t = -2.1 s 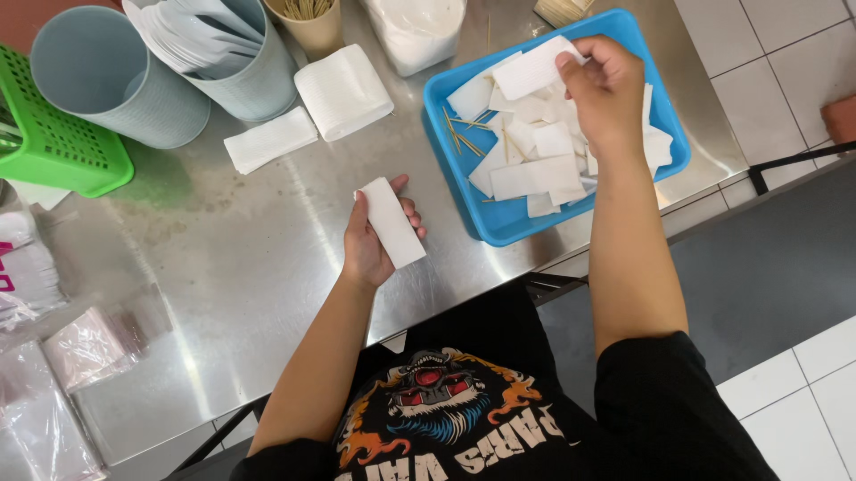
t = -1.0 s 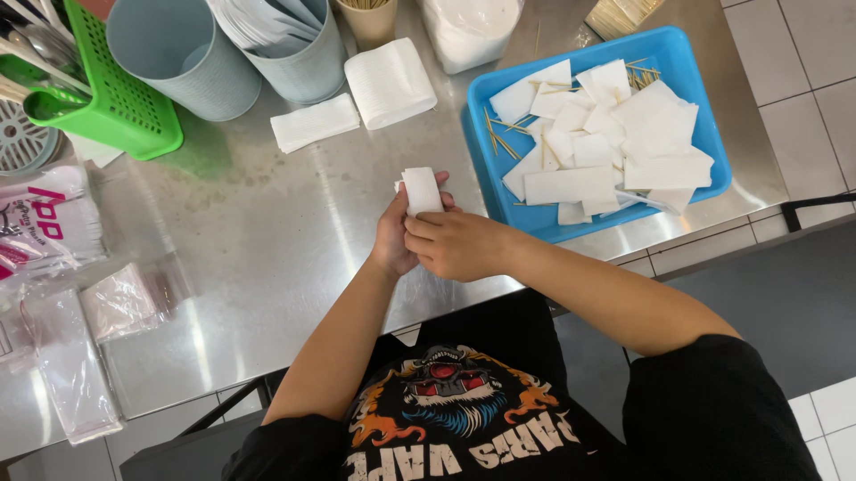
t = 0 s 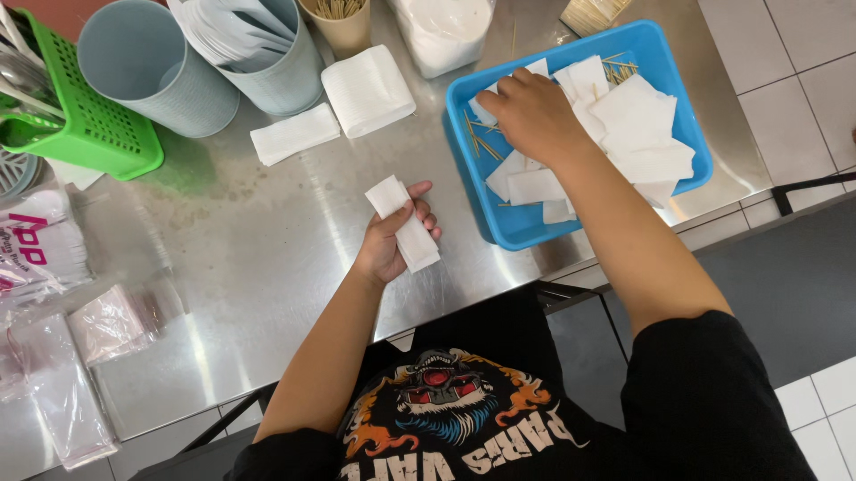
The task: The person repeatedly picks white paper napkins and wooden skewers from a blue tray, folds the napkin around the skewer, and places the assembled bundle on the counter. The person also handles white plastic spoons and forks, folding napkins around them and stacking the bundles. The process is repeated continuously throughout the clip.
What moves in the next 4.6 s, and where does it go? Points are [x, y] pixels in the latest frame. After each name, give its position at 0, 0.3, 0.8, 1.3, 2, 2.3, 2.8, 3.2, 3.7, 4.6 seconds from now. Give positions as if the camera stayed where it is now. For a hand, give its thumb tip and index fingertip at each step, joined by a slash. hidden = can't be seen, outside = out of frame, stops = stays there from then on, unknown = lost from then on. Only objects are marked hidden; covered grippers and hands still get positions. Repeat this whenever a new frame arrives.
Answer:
stack of folded white napkins: [403, 223] [404, 225] [405, 225] [404, 222] [406, 235] [408, 237] [407, 227] [356, 201] [282, 134] [275, 129]
folded white napkin: [492, 102] [493, 106] [512, 99] [573, 87] [406, 229] [409, 227] hidden hidden hidden hidden
left hand: [412, 202]/[427, 185] [411, 204]/[428, 186] [411, 202]/[429, 186] [406, 196]/[430, 185] [370, 187]/[442, 197] [370, 184]/[440, 201] [401, 192]/[431, 207] [330, 184]/[349, 167] [254, 142]/[256, 144] [264, 156]/[259, 153]
right hand: [504, 118]/[487, 101] [512, 108]/[498, 105] [516, 110]/[499, 86] [548, 89]/[550, 92] [403, 222]/[405, 207] [418, 217]/[401, 194] [409, 208]/[395, 158] [383, 214]/[393, 185] [327, 118]/[314, 96] [316, 119]/[326, 119]

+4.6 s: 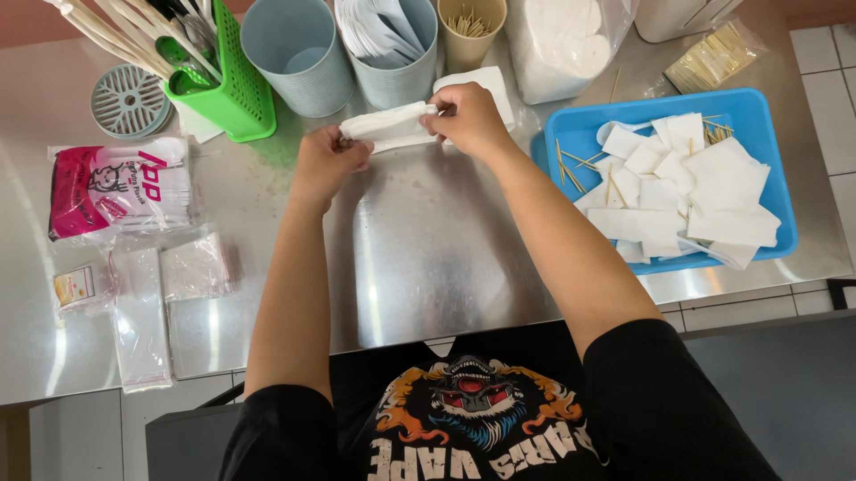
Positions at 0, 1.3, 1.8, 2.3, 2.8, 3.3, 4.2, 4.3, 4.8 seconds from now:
stack of folded white napkins: [388, 124] [396, 129] [393, 125] [423, 122] [402, 127] stops
folded white napkin: hidden hidden hidden hidden hidden [731, 172] [743, 160] [658, 192] [504, 240]
left hand: [369, 147]/[364, 143] [374, 127]/[359, 123] [377, 136]/[381, 141] [411, 138]/[419, 130] [560, 252]/[571, 245] [564, 262]/[568, 257] [567, 258]/[570, 247] [554, 237]/[565, 221] [509, 228]/[530, 226]
right hand: [422, 122]/[432, 124] [444, 126]/[432, 95] [413, 133]/[413, 137] [470, 127]/[467, 125] [697, 127]/[689, 121] [718, 190]/[726, 167] [767, 172]/[747, 171] [703, 190]/[691, 188] [552, 217]/[555, 195]

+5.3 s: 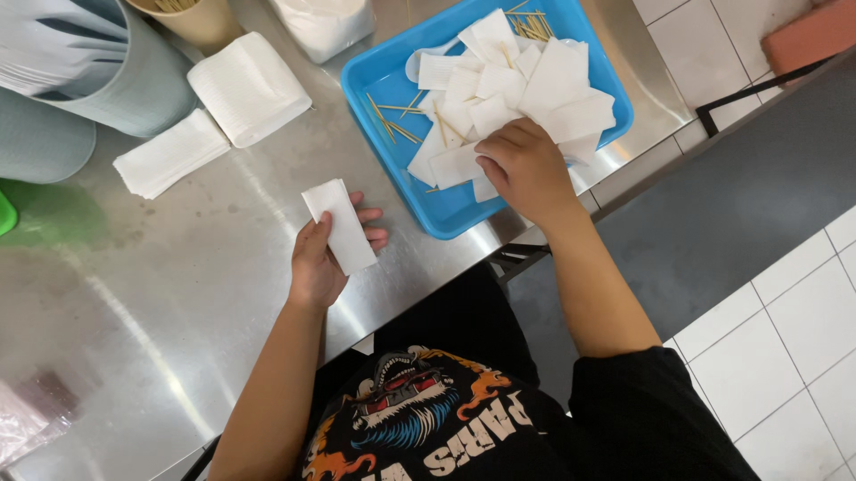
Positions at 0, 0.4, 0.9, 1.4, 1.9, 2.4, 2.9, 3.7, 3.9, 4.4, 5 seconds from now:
folded white napkin: [340, 227] [337, 223] [337, 223] [340, 221] [315, 196] [327, 201] [336, 219] [332, 219] [332, 218] [332, 217] [341, 215]
folded white napkin: [461, 163] [459, 170] [465, 158] [402, 159] [333, 201] hidden hidden hidden hidden hidden hidden
folded white napkin: hidden hidden hidden [422, 158] [422, 158] [422, 158] [422, 158] [442, 151] [453, 140] [478, 119] [330, 181]
left hand: [325, 213]/[359, 195] [319, 210]/[355, 191] [317, 208]/[354, 189] [316, 208]/[353, 184] [318, 205]/[355, 180] [322, 204]/[359, 180] [323, 208]/[352, 187] [319, 208]/[349, 191] [318, 206]/[347, 190] [318, 208]/[348, 189] [307, 198]/[354, 179]
right hand: [482, 158]/[476, 153] [480, 159]/[472, 134] [487, 150]/[491, 136] [417, 164]/[415, 167] [334, 239]/[322, 233] [326, 259]/[321, 232] [429, 146]/[431, 127] [457, 132]/[468, 128] [467, 123]/[479, 121] [485, 112]/[489, 83] [379, 179]/[391, 167]

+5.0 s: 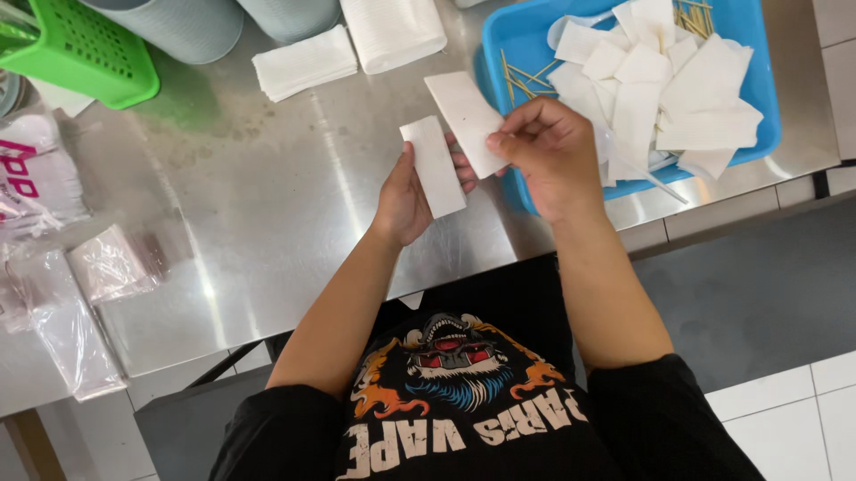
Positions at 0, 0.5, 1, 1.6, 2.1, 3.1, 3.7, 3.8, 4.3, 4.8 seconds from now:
folded white napkin: [433, 167] [420, 169] [429, 164] [421, 165] [427, 171] [424, 173] [416, 172] [414, 170] [431, 169] [424, 173]
folded white napkin: [467, 123] [424, 162] hidden hidden hidden hidden hidden hidden hidden hidden
folded white napkin: [633, 130] [633, 130] [633, 130] [628, 115] [625, 105] [691, 88] [446, 164] [437, 166] hidden hidden
left hand: [407, 141]/[456, 135] [405, 144]/[450, 129] [399, 142]/[449, 127] [421, 153]/[442, 134] [426, 155]/[448, 143] [421, 156]/[446, 148] [393, 145]/[441, 137] [397, 142]/[446, 136] [407, 146]/[450, 142] [419, 152]/[448, 141]
right hand: [492, 139]/[508, 129] [445, 180]/[446, 163] [441, 189]/[438, 169] [570, 110]/[574, 101] [610, 120]/[639, 119] [693, 72]/[695, 90] [442, 146]/[447, 140] [440, 150]/[445, 147] [435, 154]/[449, 136] [503, 134]/[533, 101]

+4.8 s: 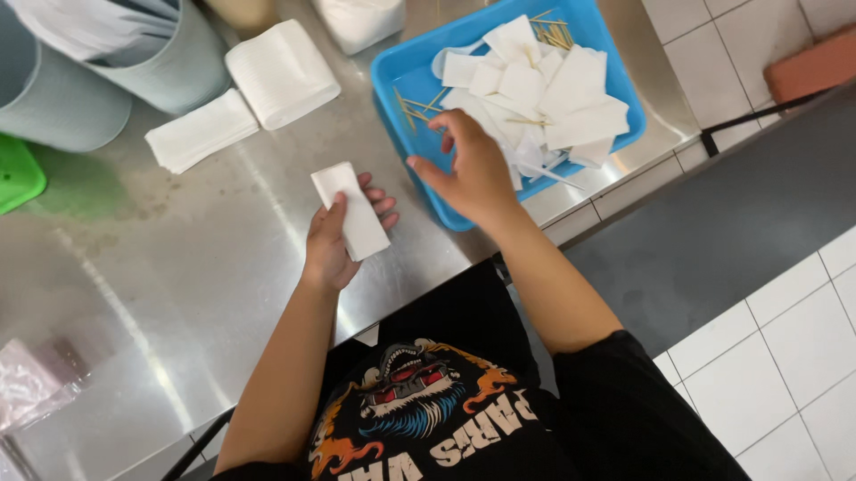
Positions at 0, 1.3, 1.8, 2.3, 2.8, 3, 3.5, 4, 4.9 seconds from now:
folded white napkin: [350, 211] [356, 207] [346, 210] [344, 219] [336, 208] [311, 206] [212, 151] [189, 128] [194, 116]
folded white napkin: [586, 123] [556, 117] [489, 52] [345, 186] hidden hidden hidden hidden hidden
left hand: [341, 193]/[368, 177] [370, 206]/[368, 171] [340, 191]/[367, 173] [335, 187]/[371, 165] [325, 186]/[365, 165] [320, 189]/[339, 166] [202, 164]/[206, 160] [177, 148]/[128, 131] [213, 142]/[197, 132]
right hand: [414, 163]/[434, 128] [566, 104]/[557, 114] [514, 104]/[510, 75] [365, 218]/[345, 205] [360, 237]/[350, 223] [333, 266]/[333, 228] [264, 135]/[264, 103] [237, 105]/[237, 104] [225, 135]/[226, 124]

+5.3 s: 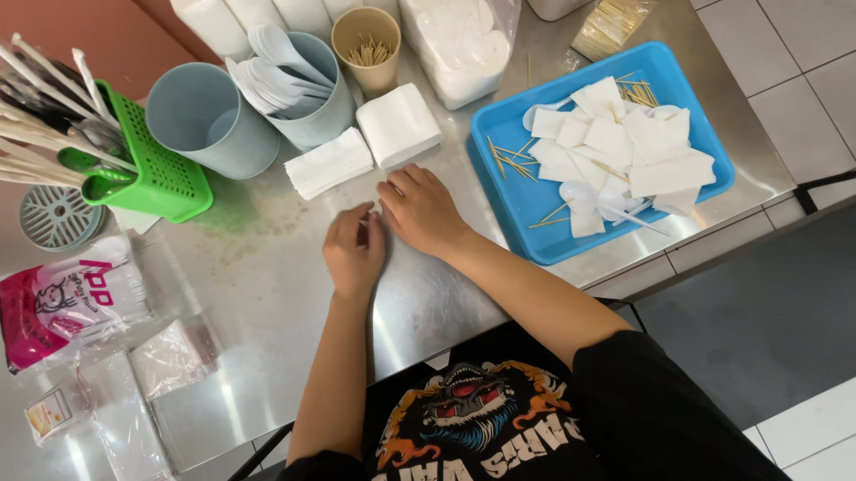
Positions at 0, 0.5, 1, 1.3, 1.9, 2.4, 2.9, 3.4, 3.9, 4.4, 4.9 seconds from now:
folded white napkin: [671, 174] [671, 174] [628, 187] [621, 191] [561, 194] [394, 257] [393, 267] [415, 262] [432, 259] stops
folded white napkin: hidden hidden hidden hidden hidden [596, 150] [596, 150] [596, 150] [591, 153] [626, 135] [586, 163]
left hand: [371, 214]/[371, 205] [458, 242]/[460, 241] [511, 275]/[512, 279] [555, 287]/[557, 284] [535, 243]/[540, 203] [407, 234]/[425, 221] [384, 248]/[404, 238] [404, 243]/[428, 239] [422, 240]/[440, 241] stops
right hand: [385, 200]/[382, 192] [536, 186]/[539, 178] [640, 190]/[636, 163] [636, 195]/[636, 182] [557, 194]/[561, 189] [399, 256]/[407, 254] [411, 257]/[416, 253] [519, 184]/[522, 178] [589, 166]/[597, 137] [621, 139]/[638, 128] [590, 179]/[587, 146]

